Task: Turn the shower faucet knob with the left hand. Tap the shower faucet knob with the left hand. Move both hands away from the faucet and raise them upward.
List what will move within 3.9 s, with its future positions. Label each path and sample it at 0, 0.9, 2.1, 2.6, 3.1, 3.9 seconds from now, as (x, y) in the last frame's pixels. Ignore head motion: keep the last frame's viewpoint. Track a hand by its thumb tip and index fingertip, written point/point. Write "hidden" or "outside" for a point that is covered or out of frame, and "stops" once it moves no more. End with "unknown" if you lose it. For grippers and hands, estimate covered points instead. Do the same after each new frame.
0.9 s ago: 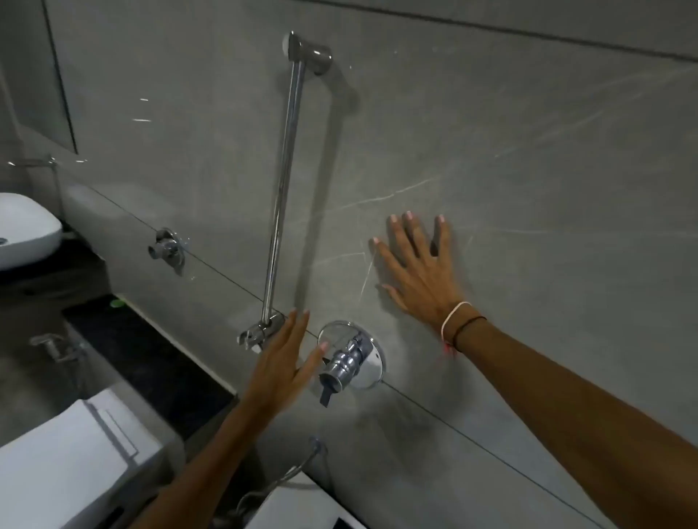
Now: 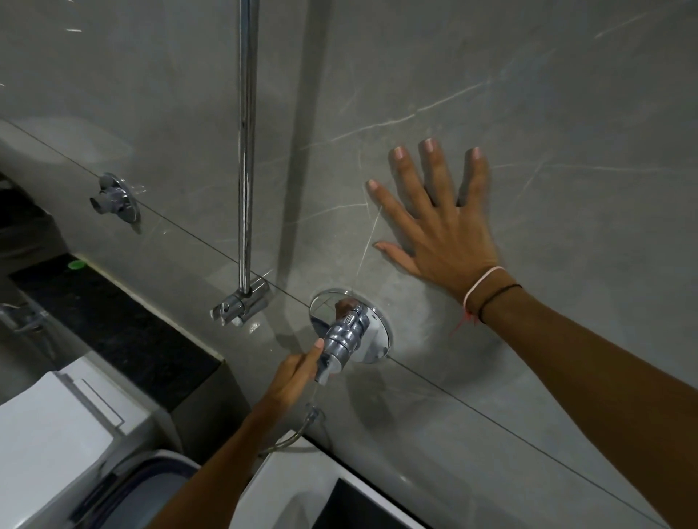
chrome shower faucet knob: (341, 341) (340, 341) (350, 337) (351, 339) (367, 352) (377, 426)
left hand: (323, 344)/(332, 365) (317, 331)/(324, 371) (393, 383)/(364, 318) (389, 384)/(360, 327) (384, 384)/(358, 320) unknown

